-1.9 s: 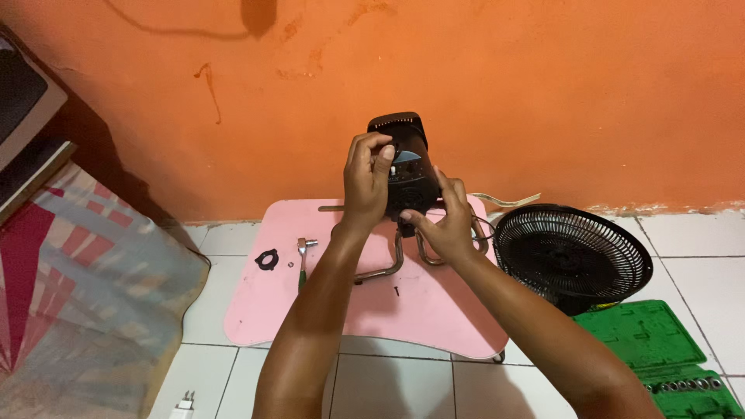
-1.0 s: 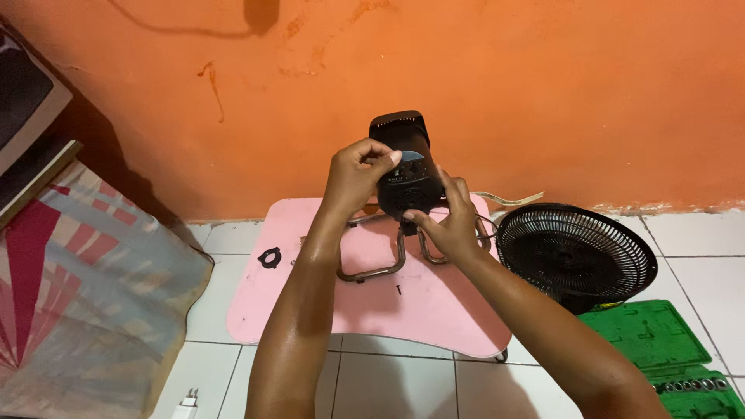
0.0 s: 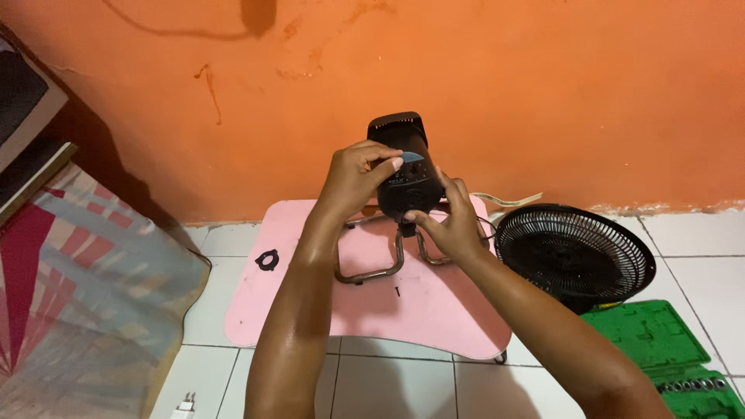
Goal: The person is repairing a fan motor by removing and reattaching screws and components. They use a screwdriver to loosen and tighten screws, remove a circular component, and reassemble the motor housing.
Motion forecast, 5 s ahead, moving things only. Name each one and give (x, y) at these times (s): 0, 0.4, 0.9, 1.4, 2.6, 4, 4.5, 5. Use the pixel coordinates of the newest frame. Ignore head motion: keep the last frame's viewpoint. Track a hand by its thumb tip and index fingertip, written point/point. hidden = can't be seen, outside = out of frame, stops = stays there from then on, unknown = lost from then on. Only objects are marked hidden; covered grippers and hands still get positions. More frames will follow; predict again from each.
small black control knob: hidden hidden (448, 179) (434, 149) (414, 158) (439, 156) (435, 167) hidden
left hand: (399, 162)/(400, 153) (396, 167)/(404, 156) (398, 161)/(408, 154) (402, 166)/(406, 157) (399, 161)/(408, 156) (428, 144)/(429, 137) (430, 154)/(424, 155) (437, 159)/(425, 160)
right hand: (406, 216)/(435, 167) (450, 194)/(440, 166) (449, 186)/(449, 157) (441, 152)/(439, 137) (424, 169)/(418, 157) (455, 161)/(447, 153) (441, 177)/(433, 160) (440, 178)/(433, 165)

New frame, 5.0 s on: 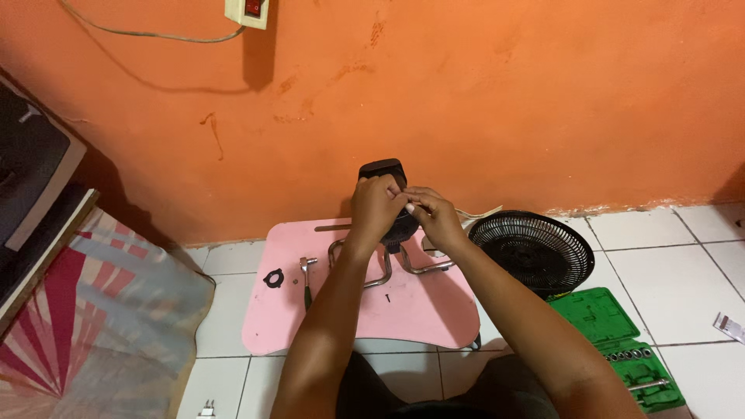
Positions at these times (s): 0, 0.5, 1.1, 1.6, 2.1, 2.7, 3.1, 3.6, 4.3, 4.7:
small black control knob: hidden hidden (402, 198) (405, 198) (406, 199) (399, 199) (395, 198) (389, 200) (384, 204) (384, 204)
left hand: (405, 195)/(396, 197) (405, 196)/(396, 198) (388, 195)/(399, 197) (401, 201)/(397, 196) (403, 205)/(399, 202) (360, 191)/(351, 179) (362, 198)/(358, 187) (365, 190)/(360, 184) (379, 193)/(360, 185) (411, 232)/(369, 182)
right hand: (409, 207)/(403, 196) (410, 204)/(403, 193) (409, 203)/(402, 193) (411, 204)/(403, 194) (410, 204)/(403, 194) (407, 197)/(401, 189) (398, 206)/(396, 200) (392, 205)/(401, 199) (418, 193)/(411, 178) (406, 250)/(410, 199)

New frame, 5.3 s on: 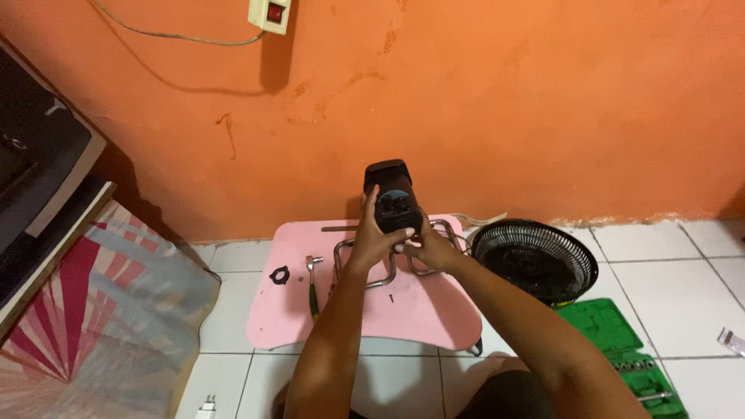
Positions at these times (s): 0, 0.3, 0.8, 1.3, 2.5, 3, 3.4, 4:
black fan motor housing on metal stand: (393, 201) (388, 201) (395, 200) (393, 192) stops
left hand: (412, 231)/(375, 184) (408, 236)/(368, 188) (401, 243)/(367, 208) (398, 230)/(362, 206) (411, 214)/(361, 190) stops
right hand: (399, 248)/(415, 204) (393, 249)/(407, 206) (397, 243)/(398, 230) (396, 230)/(401, 215) (377, 234)/(383, 214) (376, 233)/(380, 218) (372, 236)/(384, 213) (377, 232)/(398, 211)

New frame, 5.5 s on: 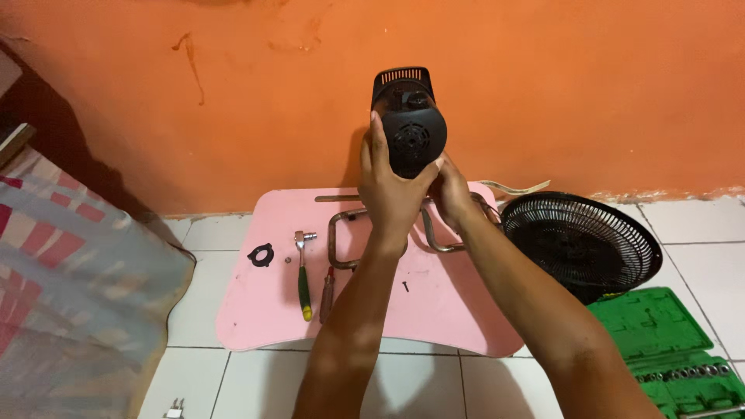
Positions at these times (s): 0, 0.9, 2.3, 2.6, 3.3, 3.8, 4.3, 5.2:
black fan motor housing on metal stand: (409, 125) (412, 117) (409, 122) (415, 124) (408, 128) (412, 126) (409, 128) (418, 140)
small black screw: (405, 285) (405, 285) (405, 285) (405, 285) hidden hidden hidden (435, 192)
left hand: (435, 162)/(371, 114) (444, 155)/(376, 103) (443, 162)/(375, 113) (449, 172)/(385, 119) (442, 173)/(371, 116) (442, 170)/(373, 111) (441, 173)/(371, 112) (425, 197)/(375, 147)
right hand: (437, 157)/(416, 154) (385, 188)/(396, 164) (389, 186)/(412, 158) (409, 219)/(428, 211) (397, 278)/(397, 276) (412, 290)/(395, 283) (437, 210)/(439, 212) (431, 187)/(431, 181)

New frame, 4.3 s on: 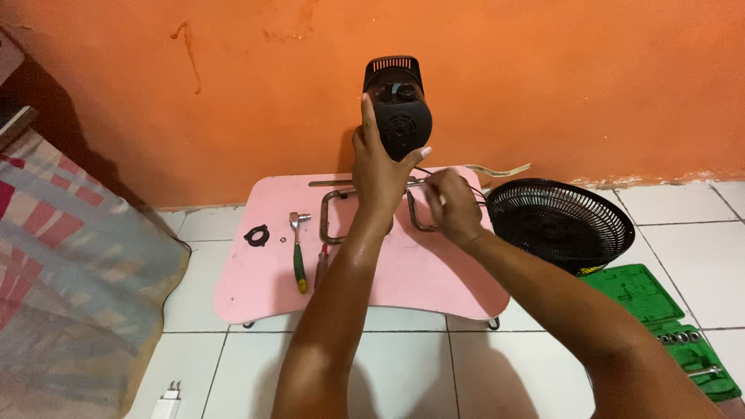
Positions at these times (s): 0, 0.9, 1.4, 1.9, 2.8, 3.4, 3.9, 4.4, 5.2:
red-handled screwdriver: (322, 263) (322, 263) hidden hidden hidden (403, 211) (438, 224) (435, 215) (437, 205)
left hand: (427, 151)/(361, 95) (413, 174)/(366, 126) (410, 169)/(415, 153) (410, 162)/(417, 152) (415, 165)/(419, 159) (414, 171)/(414, 169) stops
right hand: (425, 188)/(426, 190) (418, 163)/(418, 158) (417, 159)/(430, 151) (414, 192)/(423, 197) (348, 226)/(355, 214) (408, 231)/(414, 214) (443, 246)/(452, 232) (441, 236)/(448, 221) (449, 224)/(451, 215)

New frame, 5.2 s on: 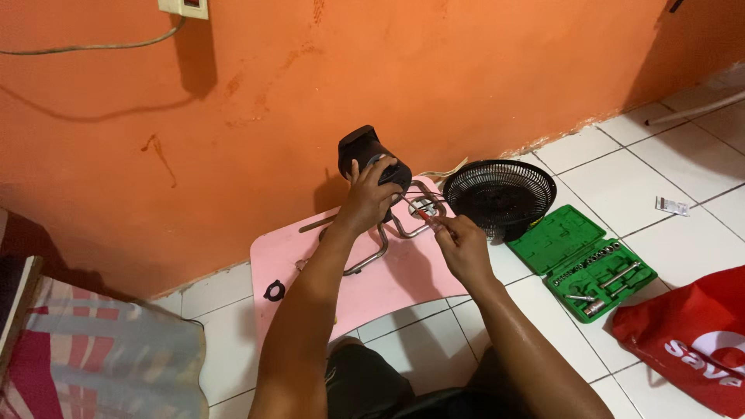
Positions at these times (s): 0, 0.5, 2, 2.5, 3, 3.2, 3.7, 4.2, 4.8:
left hand: (393, 199)/(397, 194) (393, 198)/(397, 193) (399, 197)/(391, 154) stops
right hand: (437, 227)/(434, 219) (433, 226)/(433, 217) (425, 224)/(430, 222) (427, 221)/(430, 219) stops

